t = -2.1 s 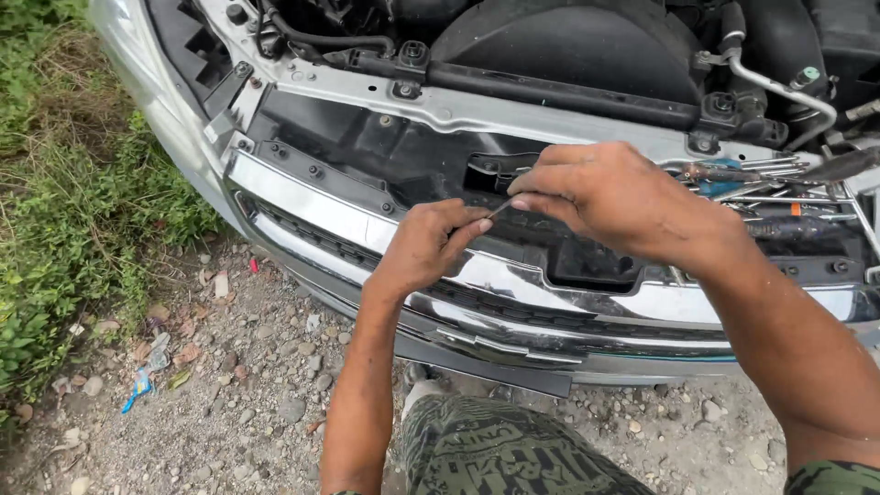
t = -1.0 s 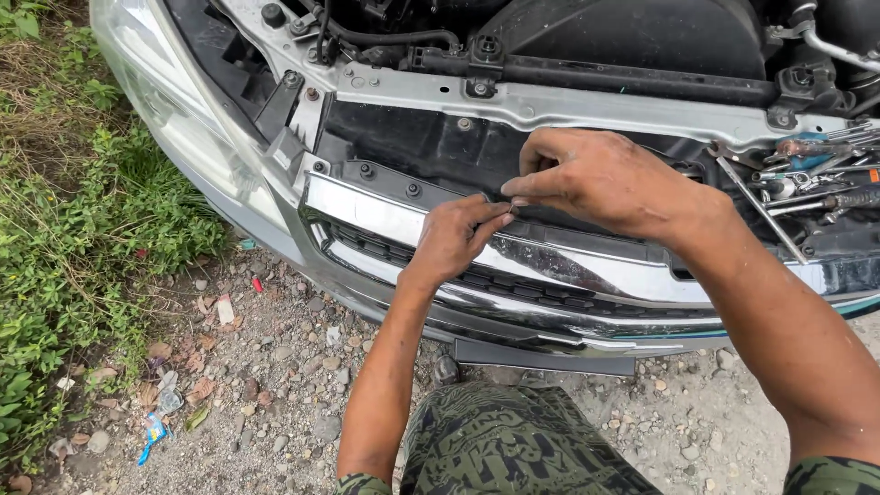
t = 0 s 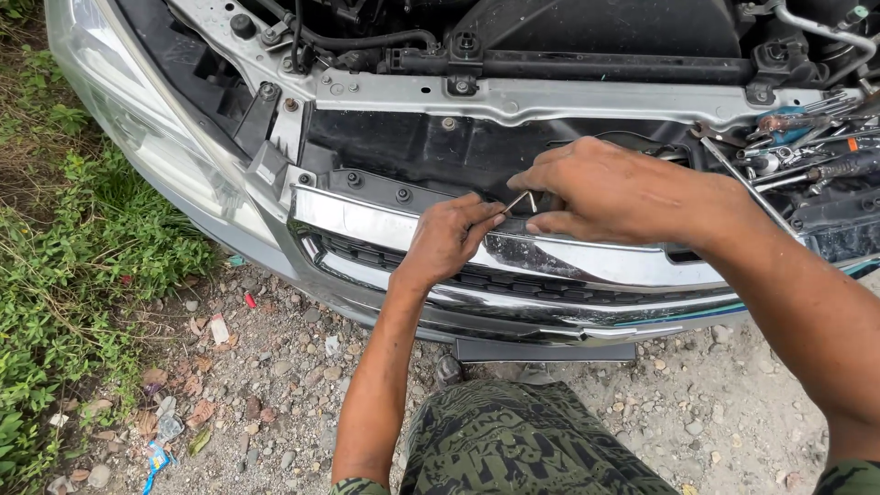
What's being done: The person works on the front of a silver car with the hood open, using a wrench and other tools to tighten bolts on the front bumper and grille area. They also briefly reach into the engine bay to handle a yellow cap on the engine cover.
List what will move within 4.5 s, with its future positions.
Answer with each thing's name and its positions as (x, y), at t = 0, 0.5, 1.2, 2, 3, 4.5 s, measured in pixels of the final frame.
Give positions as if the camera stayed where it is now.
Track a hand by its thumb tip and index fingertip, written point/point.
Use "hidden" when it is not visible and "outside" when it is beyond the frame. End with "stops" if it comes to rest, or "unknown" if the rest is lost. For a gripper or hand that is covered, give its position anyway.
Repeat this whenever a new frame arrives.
small L-shaped metal hex key: (520, 199) (508, 210) (506, 205) (525, 208) (509, 204) (424, 180)
left hand: (500, 219)/(504, 207) (499, 222)/(504, 209) (502, 220)/(504, 212) (504, 220)/(511, 207) (494, 220)/(498, 206) (437, 204)/(441, 197)
right hand: (528, 223)/(520, 191) (516, 235)/(528, 201) (517, 200)/(551, 187) (521, 196)/(533, 179) (526, 227)/(502, 196) (415, 186)/(413, 160)

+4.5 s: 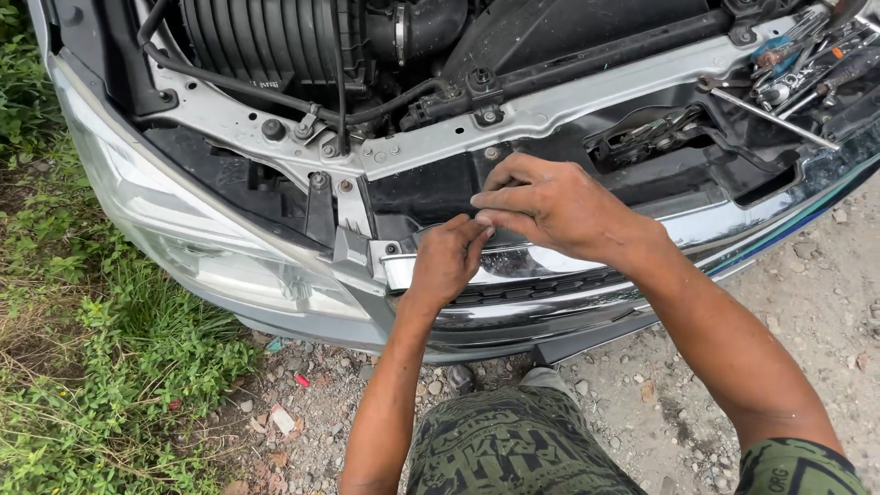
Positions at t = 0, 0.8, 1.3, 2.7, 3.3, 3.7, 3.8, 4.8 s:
small L-shaped metal hex key: (480, 214) (493, 223) (493, 225) (490, 225) (492, 229) (464, 220) (452, 219) (456, 224)
left hand: (490, 231)/(489, 224) (489, 237)/(487, 233) (487, 235)/(489, 226) (487, 236)/(490, 225) (485, 238)/(487, 229) (461, 238)/(463, 227) (456, 237)/(456, 226) (452, 238)/(455, 228)
right hand: (489, 224)/(478, 202) (496, 214)/(486, 199) (505, 219)/(495, 191) (499, 221)/(518, 209) (478, 205)/(516, 204) (458, 216)/(454, 199) (447, 219)/(441, 201) (442, 201)/(444, 183)

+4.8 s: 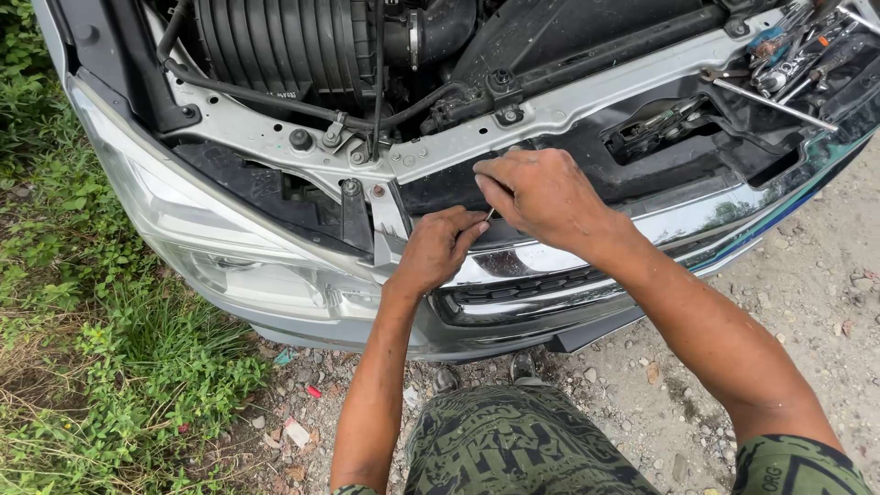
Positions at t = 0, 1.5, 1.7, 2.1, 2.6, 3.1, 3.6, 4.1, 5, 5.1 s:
small L-shaped metal hex key: (491, 212) (488, 215) (486, 217) (480, 222) (473, 228) (438, 235) (445, 231) (439, 246) (428, 243) (429, 243)
left hand: (485, 226)/(485, 217) (488, 231)/(482, 227) (484, 233)/(482, 221) (483, 236)/(475, 234) (472, 239)/(466, 234) (443, 250)/(439, 244) (444, 247)/(446, 235) (442, 250)/(442, 245) (429, 259)/(427, 253) (428, 257)/(430, 248)
right hand: (481, 188)/(481, 172) (487, 209)/(524, 199) (478, 214)/(516, 215) (471, 210)/(498, 211) (468, 217)/(496, 212) (437, 227)/(428, 210) (447, 226)/(444, 208) (436, 253)/(438, 236) (424, 265)/(422, 229) (424, 252)/(440, 229)

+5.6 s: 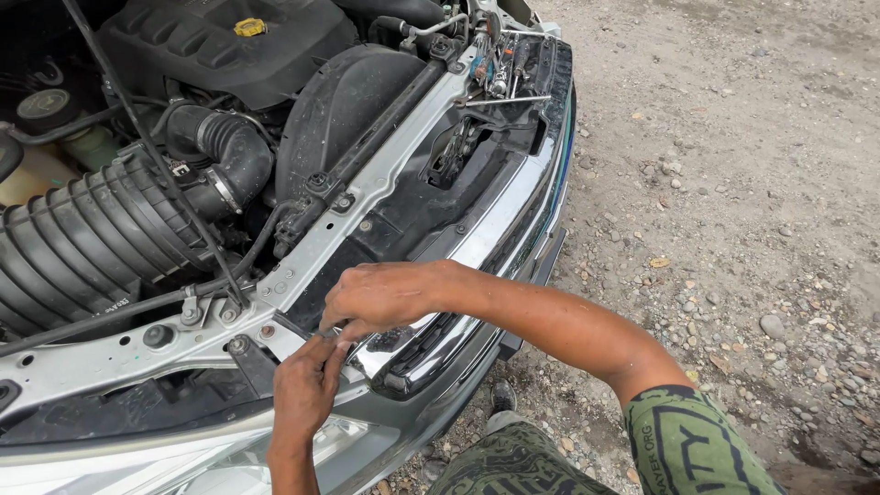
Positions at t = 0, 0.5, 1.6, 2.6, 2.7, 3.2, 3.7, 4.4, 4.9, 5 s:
small L-shaped metal hex key: (337, 334) (335, 325) (340, 338) (343, 329) (343, 330) (342, 336) (334, 343) (322, 355) hidden hidden
left hand: (344, 346)/(341, 343) (343, 349)/(339, 344) (347, 349)/(343, 345) (349, 343)/(346, 336) (350, 343)/(347, 338) (345, 354)/(343, 348) (339, 360)/(333, 359) (337, 366)/(325, 366) stops
right hand: (343, 352)/(334, 332) (338, 346)/(317, 325) (318, 322)/(337, 312) (330, 323)/(336, 313) (330, 324)/(336, 313) (339, 341)/(337, 327) (337, 342)/(336, 330) (326, 372)/(326, 349) (318, 352)/(319, 335) (322, 342)/(324, 328)

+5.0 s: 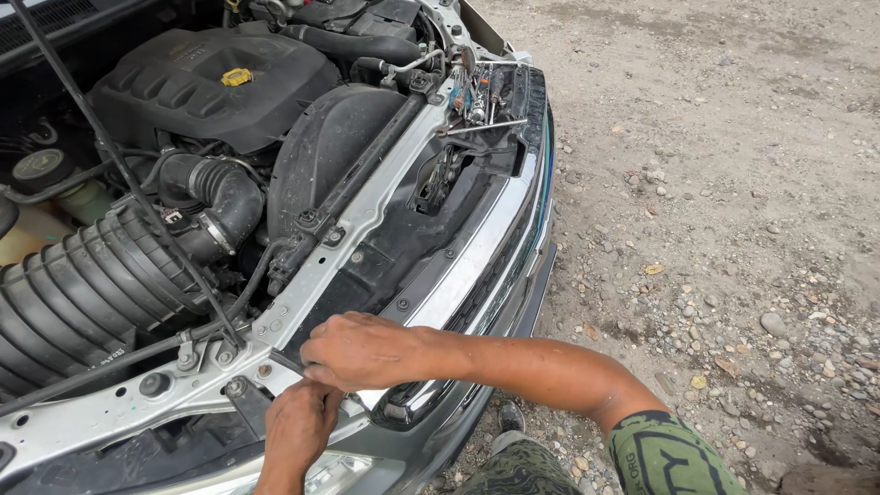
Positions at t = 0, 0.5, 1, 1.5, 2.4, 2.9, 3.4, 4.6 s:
small L-shaped metal hex key: hidden hidden hidden hidden (335, 354) (316, 344) (295, 332) (345, 307)
left hand: (340, 393)/(329, 399) (336, 387)/(330, 388) (340, 391)/(331, 396) (341, 394)/(340, 384) (334, 374)/(337, 366) (344, 377)/(339, 378) (337, 358)/(335, 355) (368, 324)/(366, 320)
right hand: (316, 375)/(318, 361) (328, 374)/(353, 363) (316, 368)/(347, 362) (327, 386)/(348, 362) (323, 369)/(323, 348) (319, 380)/(319, 362) (286, 331)/(277, 315) (343, 315)/(336, 304)

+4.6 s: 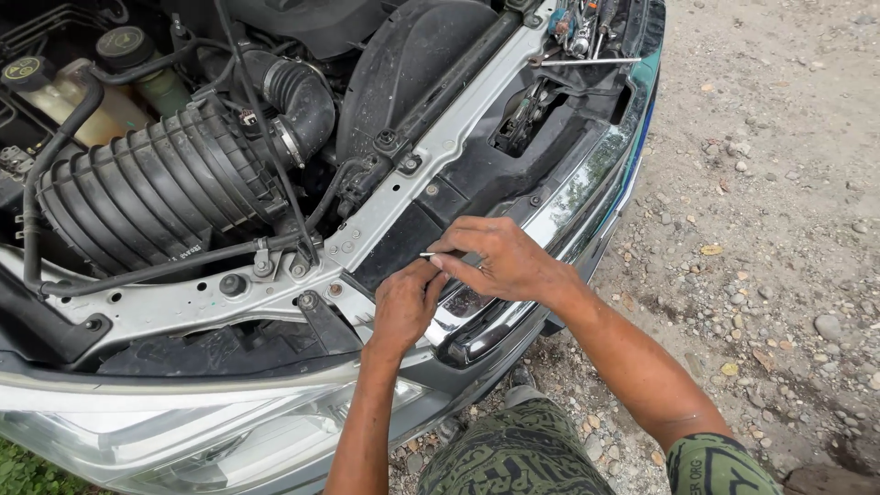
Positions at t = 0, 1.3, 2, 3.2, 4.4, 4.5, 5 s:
small L-shaped metal hex key: (430, 256) (441, 270) (445, 272) (438, 275) (431, 273) (430, 273) (426, 255)
left hand: (446, 275)/(441, 270) (436, 285)/(436, 275) (433, 287)/(435, 275) (431, 287)/(431, 277) (427, 287)/(428, 279) (425, 289)/(427, 281) (432, 282)/(428, 275)
right hand: (439, 265)/(432, 252) (445, 270)/(446, 248) (457, 295)/(442, 265) (434, 269)/(472, 260) (417, 262)/(434, 255) (432, 272)/(419, 248) (442, 273)/(414, 252)

